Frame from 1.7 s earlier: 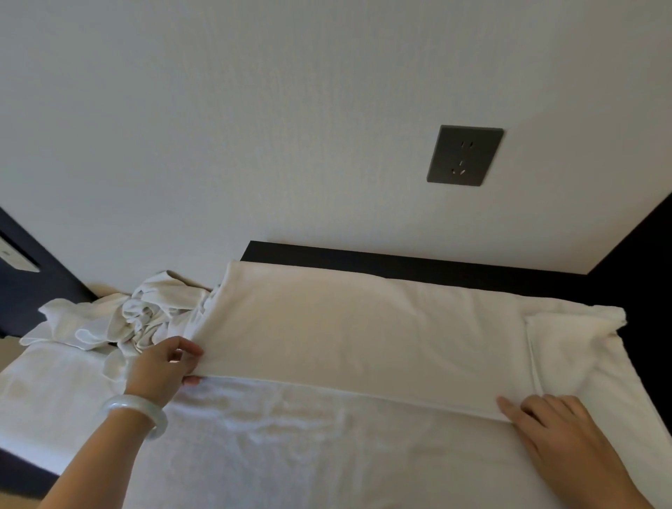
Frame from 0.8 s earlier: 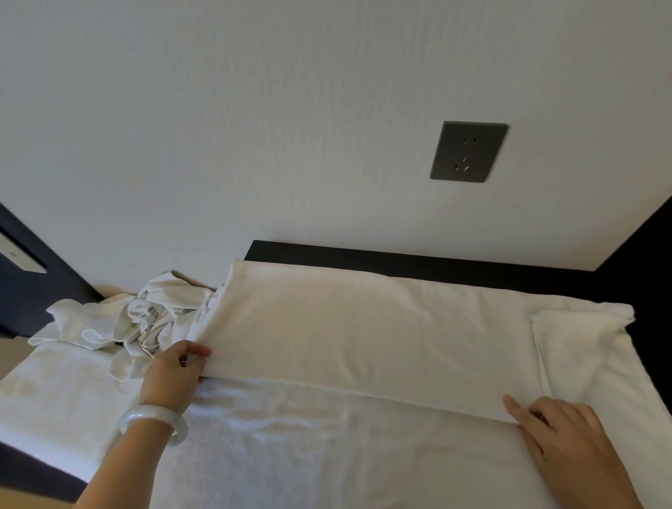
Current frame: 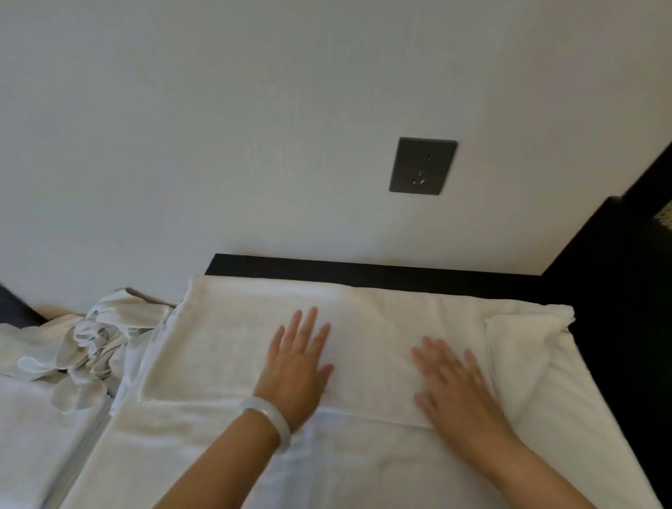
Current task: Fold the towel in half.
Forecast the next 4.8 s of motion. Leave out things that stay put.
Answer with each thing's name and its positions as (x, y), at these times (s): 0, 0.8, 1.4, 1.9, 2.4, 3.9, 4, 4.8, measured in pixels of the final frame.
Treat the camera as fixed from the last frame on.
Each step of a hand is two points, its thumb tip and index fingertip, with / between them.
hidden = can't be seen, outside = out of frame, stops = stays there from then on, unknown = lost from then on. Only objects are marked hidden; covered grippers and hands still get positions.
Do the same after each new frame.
large white towel: (362, 404) (350, 376) (364, 384) (358, 381) (362, 402) (340, 406) (343, 403) (346, 400)
left hand: (335, 356)/(326, 317) (449, 363)/(450, 332) (501, 404)/(505, 368) (411, 411)/(415, 361) (263, 386)/(257, 339) (121, 490)/(122, 421) (143, 434)/(131, 398) (170, 303)/(173, 298)
right hand: (423, 402)/(415, 362) (543, 311)/(551, 309) (577, 319)/(565, 284) (489, 381)/(435, 345) (412, 382)/(405, 355) (273, 470)/(287, 431) (300, 426)/(311, 410) (364, 355)/(357, 339)

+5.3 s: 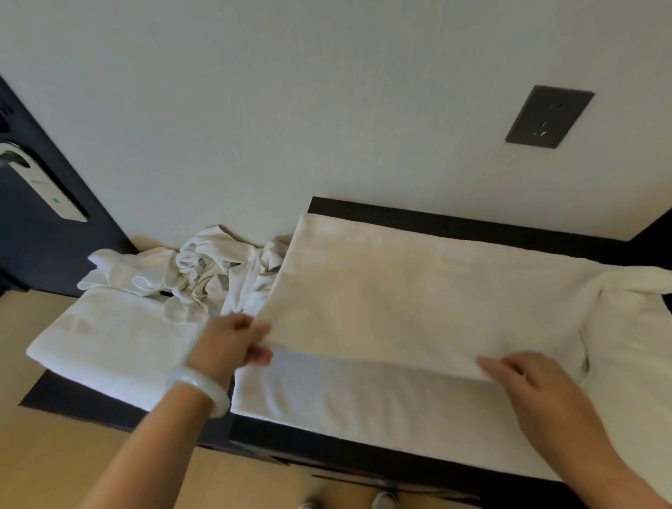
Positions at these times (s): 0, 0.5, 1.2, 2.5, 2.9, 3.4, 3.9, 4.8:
large white towel: (457, 336) (454, 347) (451, 359) (448, 354) (446, 362) (446, 360) (464, 316) (378, 292)
left hand: (266, 328)/(263, 333) (254, 345)/(255, 349) (245, 403)/(245, 406) (258, 380)/(254, 380) (241, 406)/(244, 415) (311, 384)/(304, 347) (362, 325)/(354, 286) (300, 290)/(276, 262)
right hand: (482, 381)/(477, 395) (517, 399)/(496, 384) (501, 455)/(493, 447) (451, 438)/(446, 424) (452, 458)/(443, 450) (437, 400)/(447, 352) (441, 330)/(453, 296) (333, 202)/(323, 202)

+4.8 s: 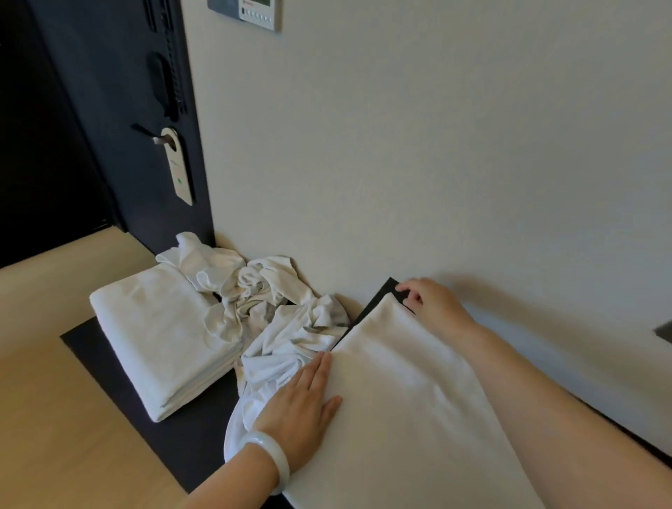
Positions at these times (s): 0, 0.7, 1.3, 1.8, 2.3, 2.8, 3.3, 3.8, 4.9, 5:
large white towel: (420, 436) (429, 416) (421, 419) (429, 429) (452, 439) (472, 447) (477, 465) outside outside outside
left hand: (336, 395)/(326, 341) (339, 396)/(347, 353) (339, 395)/(339, 349) (334, 390)/(326, 348) (384, 378)/(375, 348) (426, 355)/(422, 319) (425, 355)/(426, 322) (453, 466)/(451, 432) outside outside
right hand: (410, 300)/(399, 294) (398, 292)/(394, 313) (399, 269)/(373, 257) (361, 300)/(372, 283) (493, 369)/(492, 364) (485, 358)/(492, 366) (495, 421)/(500, 394) outside/(565, 484) outside outside

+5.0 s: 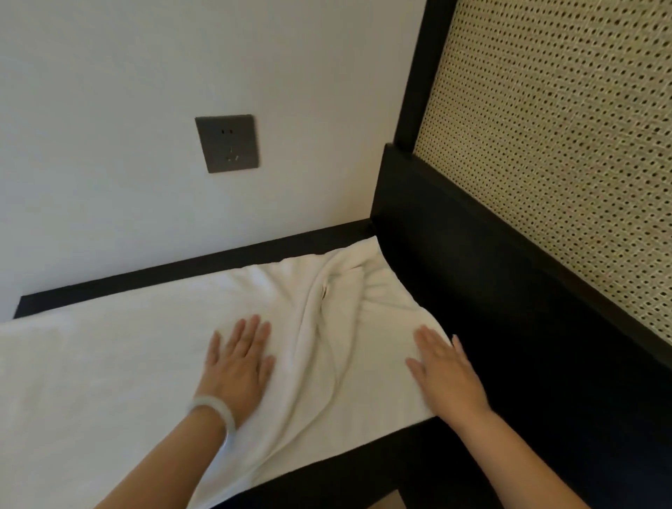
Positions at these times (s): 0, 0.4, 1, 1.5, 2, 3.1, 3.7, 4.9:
large white towel: (220, 378) (232, 370) (223, 357) (240, 359) (241, 365) (248, 337) (242, 337) (248, 330)
left hand: (268, 355)/(263, 315) (290, 325)/(289, 319) (277, 337)/(273, 325) (280, 338)/(271, 309) (280, 338)/(271, 308) (314, 319)/(309, 302) (332, 327)/(327, 307) (204, 260)/(187, 262)
right hand: (408, 352)/(418, 323) (340, 301)/(330, 297) (363, 286)/(365, 276) (470, 370)/(459, 360) (474, 399)/(470, 385) (388, 252)/(390, 253) (382, 251)/(382, 245) (361, 232)/(354, 223)

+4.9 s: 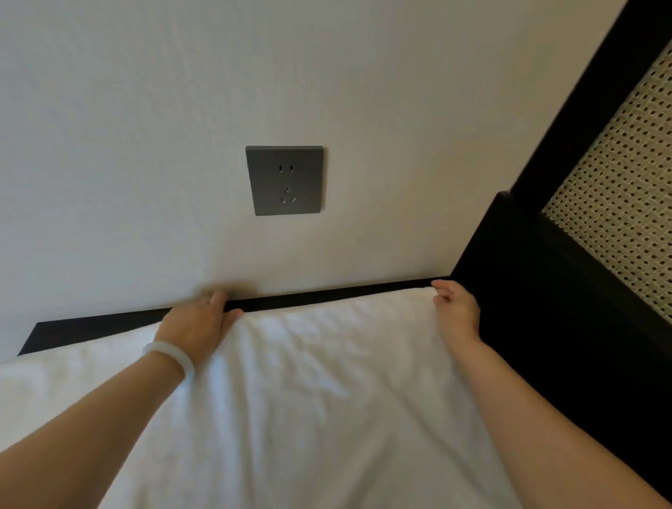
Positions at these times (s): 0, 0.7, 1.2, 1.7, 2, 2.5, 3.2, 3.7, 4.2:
large white towel: (273, 415) (257, 426) (232, 448) (226, 493) (234, 493) outside outside outside outside
left hand: (237, 310)/(217, 308) (301, 404)/(294, 373) (293, 446)/(281, 407) (324, 502)/(321, 452) outside/(288, 469) outside outside outside/(346, 492) outside/(328, 471)
right hand: (439, 299)/(431, 284) (397, 320)/(408, 292) (461, 400)/(479, 361) outside/(420, 433) (484, 495)/(480, 425) outside/(407, 485) outside outside outside

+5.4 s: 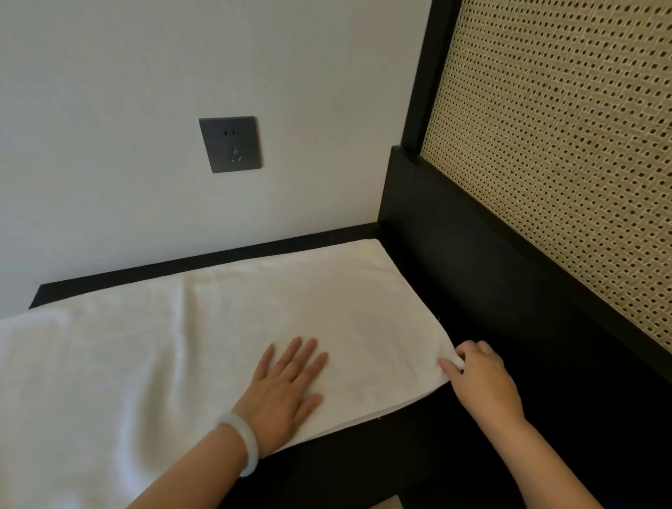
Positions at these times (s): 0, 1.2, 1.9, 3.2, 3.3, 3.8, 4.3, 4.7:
large white towel: (215, 362) (230, 367) (203, 369) (208, 376) (209, 376) (222, 364) (224, 357) (217, 363)
left hand: (316, 391)/(317, 361) (164, 485)/(170, 429) outside (162, 353)/(159, 320) (166, 362)/(167, 327) (208, 348)/(205, 325) (224, 339)/(220, 312) (223, 336)/(219, 304)
right hand: (443, 357)/(457, 348) (283, 355)/(292, 321) (162, 425)/(171, 377) (165, 358)/(172, 329) (196, 367)/(199, 341) (249, 326)/(246, 300) (325, 284)/(332, 257) (360, 328)/(359, 297)

